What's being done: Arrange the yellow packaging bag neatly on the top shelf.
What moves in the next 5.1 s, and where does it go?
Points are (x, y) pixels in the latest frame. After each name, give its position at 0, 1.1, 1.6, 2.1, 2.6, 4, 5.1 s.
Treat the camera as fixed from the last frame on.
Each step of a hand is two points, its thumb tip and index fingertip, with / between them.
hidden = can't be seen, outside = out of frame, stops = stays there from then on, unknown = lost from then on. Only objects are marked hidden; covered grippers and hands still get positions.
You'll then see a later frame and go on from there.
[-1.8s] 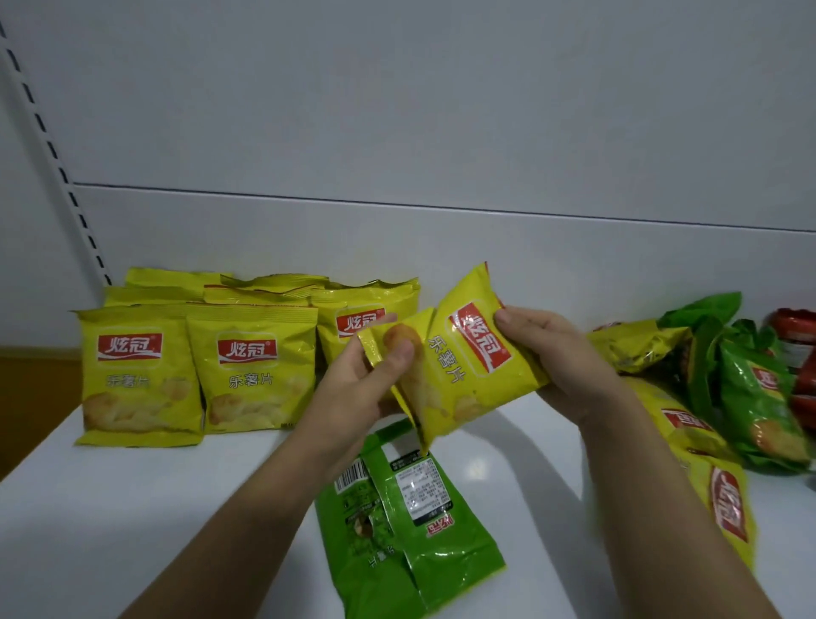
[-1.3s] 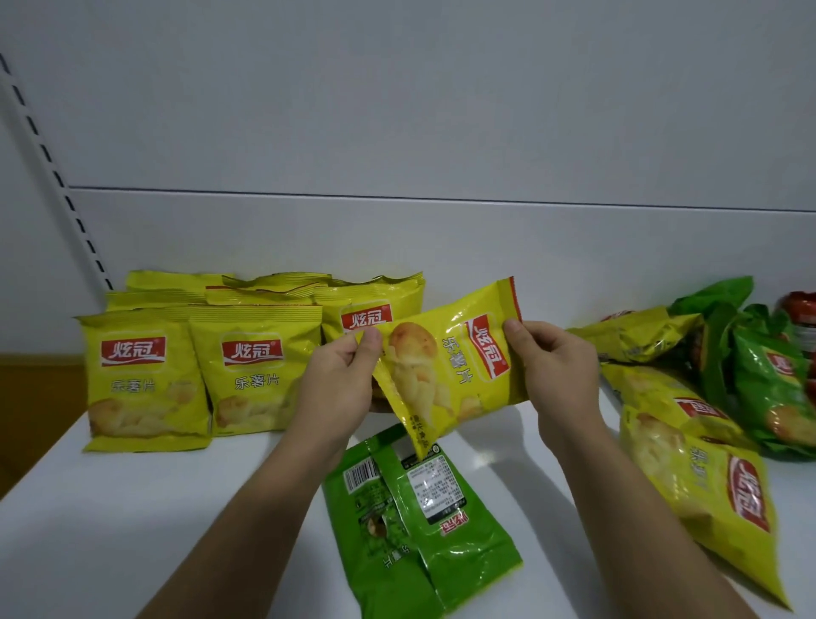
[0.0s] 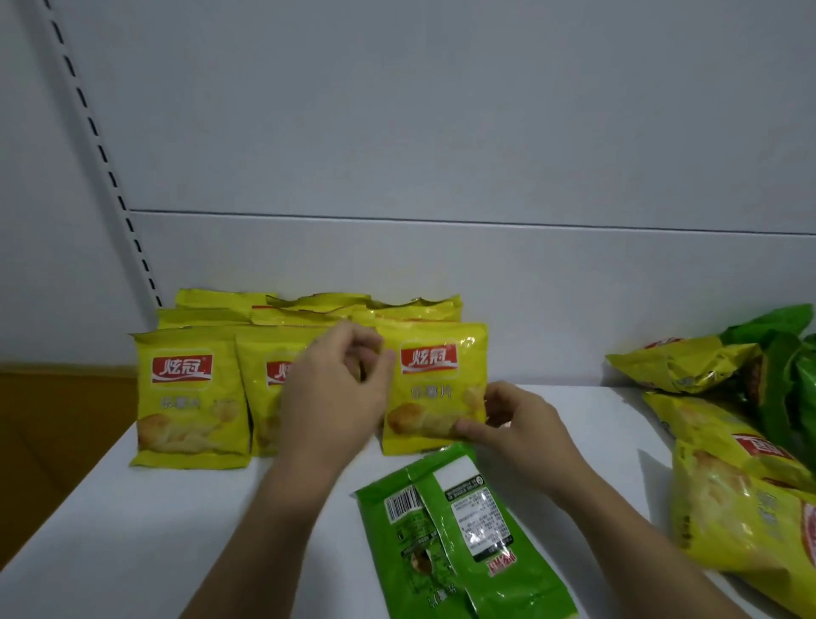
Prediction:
yellow chip bag: (750, 523) (750, 523) (748, 522) (717, 342) (663, 321) (705, 354) (706, 314)
left hand: (392, 348)/(383, 343) (628, 478)/(616, 400) (729, 483)/(648, 400) (653, 350)/(552, 314) (594, 356)/(584, 357) (594, 372)/(560, 397) (587, 327)/(577, 337)
right hand: (454, 426)/(464, 408) (734, 505)/(730, 442) (772, 559)/(735, 484) (739, 336)/(725, 335) (673, 303)/(660, 303) (662, 283)/(649, 307) (687, 249)/(659, 235)

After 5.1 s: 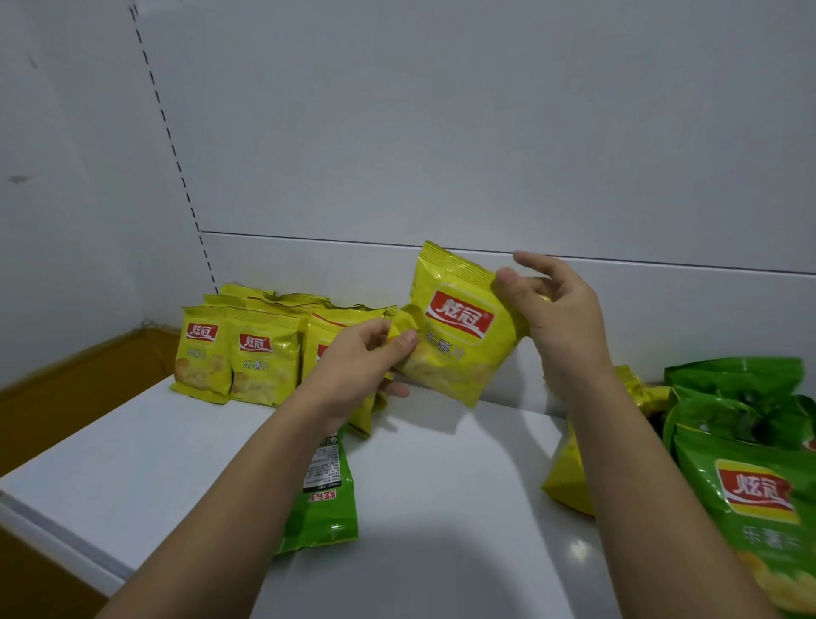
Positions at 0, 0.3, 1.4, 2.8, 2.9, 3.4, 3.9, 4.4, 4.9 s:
yellow chip bag: (459, 325) (453, 293) (422, 354) (422, 330) stops
yellow chip bag: (641, 393) (641, 393) (641, 393) (524, 349) (519, 366) (461, 412) (472, 426) (480, 403) (484, 426)
left hand: (413, 332)/(420, 342) (408, 313)/(416, 314) (355, 359)/(355, 342) (490, 344)/(507, 363) (478, 353)/(493, 365) (414, 399)/(437, 401) (414, 408)/(435, 429) (417, 354)/(424, 388) (428, 343)/(422, 378)
right hand: (497, 273)/(507, 260) (503, 281)/(494, 293) (456, 332)/(458, 350) (549, 371)/(538, 366) (502, 415)/(492, 415) (486, 457)/(489, 476) (491, 471)/(502, 475) (541, 432)/(553, 448) (574, 404)/(588, 428)

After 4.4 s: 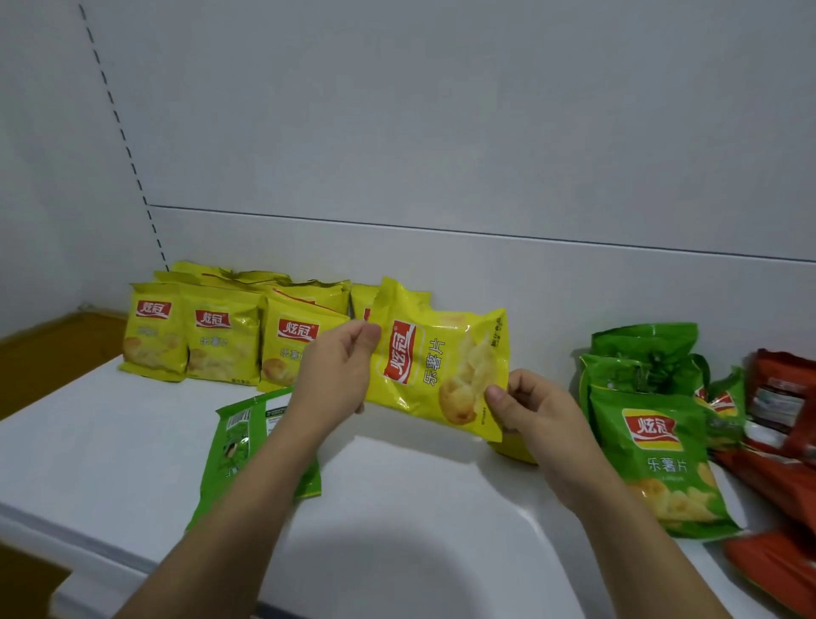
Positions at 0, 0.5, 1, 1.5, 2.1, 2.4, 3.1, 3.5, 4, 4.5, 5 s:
yellow chip bag: (433, 364) (436, 382) (405, 360) (385, 344) (381, 317) stops
yellow chip bag: (514, 444) (514, 444) (514, 444) (514, 444) (514, 444) (530, 421) (429, 447) (411, 416) (385, 323) (365, 368) (361, 380)
left hand: (376, 319)/(382, 351) (386, 310)/(381, 344) (398, 291)/(403, 293) (325, 331)/(297, 330) (344, 317)/(331, 324) (413, 382)/(415, 365) (402, 417)/(405, 408) (384, 357)/(399, 357) (349, 317)/(358, 317) (361, 332)/(371, 322) (358, 327)/(366, 321)
right hand: (485, 386)/(495, 399) (514, 361)/(524, 379) (417, 354)/(422, 348) (397, 339)/(414, 339) (408, 344)/(450, 327) (465, 409)/(507, 387) (436, 406)/(463, 385) (470, 376)/(467, 396) (419, 372)/(417, 374) (394, 342)/(400, 345) (383, 370)/(391, 355)

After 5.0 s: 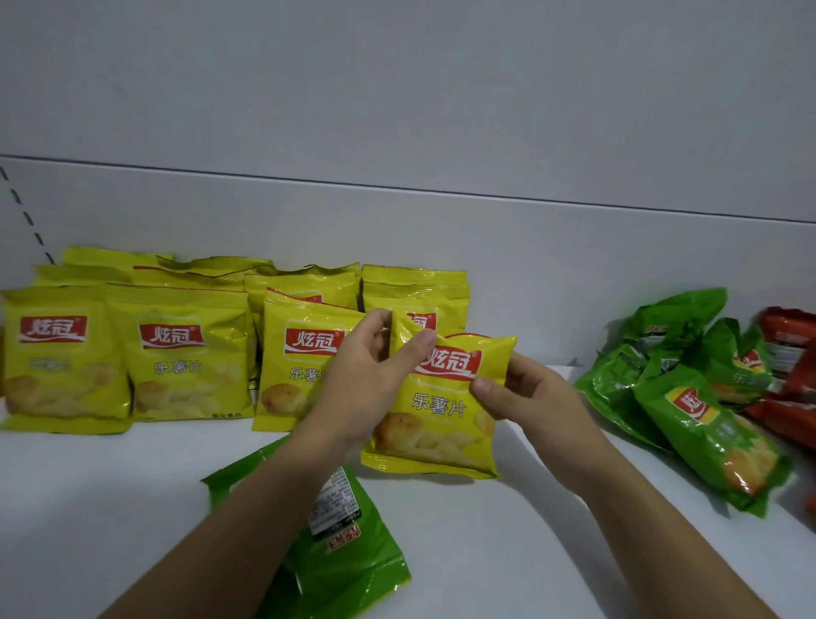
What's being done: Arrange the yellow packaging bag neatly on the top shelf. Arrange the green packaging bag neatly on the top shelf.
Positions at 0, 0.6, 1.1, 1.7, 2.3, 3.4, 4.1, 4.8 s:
yellow chip bag: (440, 400) (438, 363) (417, 395) (432, 384) (427, 378) stops
green chip bag: (618, 389) (618, 389) (618, 389) (618, 389) (630, 386) (622, 388) (618, 405) (603, 397)
left hand: (429, 332)/(426, 321) (361, 319)/(352, 303) (440, 384)/(414, 320) (431, 395)/(446, 305) (617, 415)/(608, 353) (617, 393)/(603, 372) (604, 323)/(603, 337) (551, 397)/(568, 424)
right hand: (471, 384)/(460, 360) (464, 352)/(470, 337) (461, 364)/(484, 340) (515, 395)/(530, 356) (642, 401)/(645, 362) (660, 414)/(654, 370) (661, 361)/(656, 341) (653, 367)/(669, 375)

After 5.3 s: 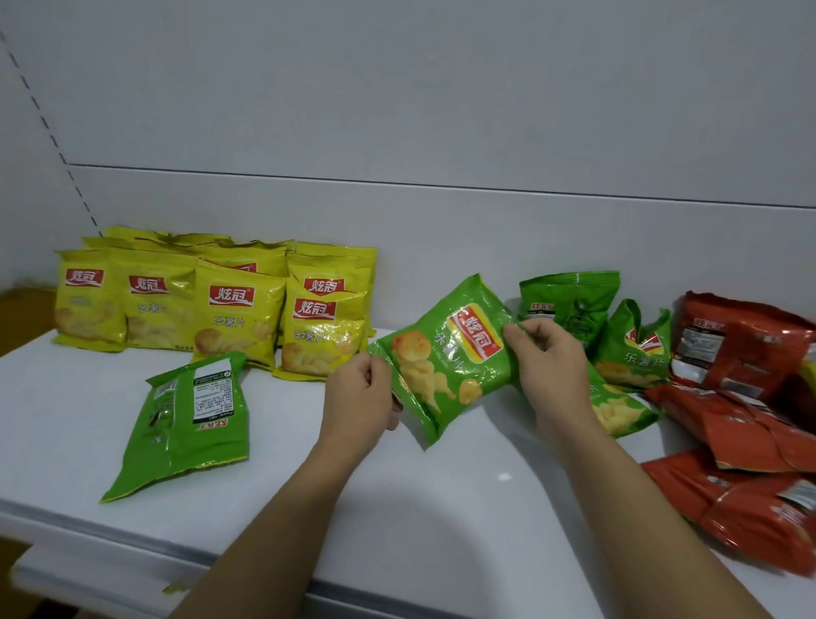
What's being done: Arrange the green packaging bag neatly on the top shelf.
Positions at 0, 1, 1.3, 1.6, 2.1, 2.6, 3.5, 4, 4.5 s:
green chip bag: (449, 357) (442, 327) (444, 315) (431, 295) (421, 302) (422, 269) stops
green chip bag: (185, 424) (185, 424) (185, 424) (185, 424) (185, 424) (185, 427) (52, 421) (35, 417) (110, 436)
left hand: (377, 356)/(387, 386) (396, 361)/(380, 339) (404, 362)/(380, 335) (375, 356)/(370, 337) (331, 381)/(326, 364) (244, 390)/(237, 359) (115, 413)/(132, 369) (155, 420)/(190, 377) (244, 416)/(245, 381)
right hand: (503, 325)/(504, 344) (482, 325)/(475, 322) (478, 300)/(484, 311) (453, 275)/(461, 279) (441, 278)/(472, 275) (366, 320)/(399, 287) (175, 437)/(178, 362) (229, 383)/(244, 410) (306, 433)/(317, 431)

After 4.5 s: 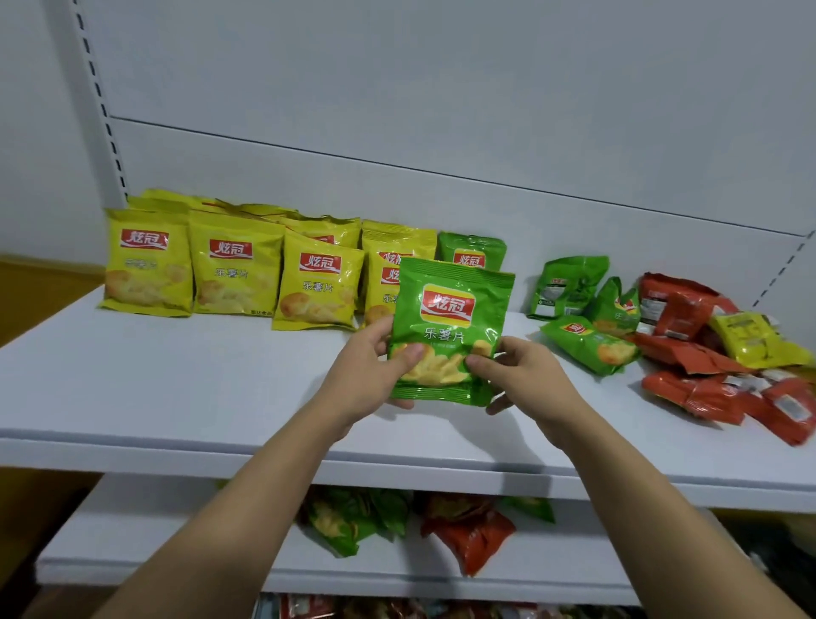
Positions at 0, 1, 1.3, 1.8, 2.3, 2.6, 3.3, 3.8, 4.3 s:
green chip bag: (446, 332) (517, 277) (565, 264) stops
green chip bag: (590, 345) (590, 345) (590, 345) (571, 342) (564, 333) (545, 327) (500, 303) (501, 311) (515, 312)
left hand: (422, 347)/(424, 319) (464, 326)/(449, 299) (488, 331)/(471, 303) (578, 356)/(567, 321) (575, 338)/(564, 325) (565, 332)/(552, 315) (559, 301)/(551, 298) (538, 329)/(515, 310) (526, 335)/(502, 314)
right hand: (466, 359)/(468, 359) (491, 297)/(504, 295) (519, 289)/(530, 281) (607, 379)/(596, 342) (614, 304)/(602, 294) (594, 303)/(609, 289) (550, 346)/(561, 338) (555, 302)/(547, 281) (553, 320)/(556, 309)

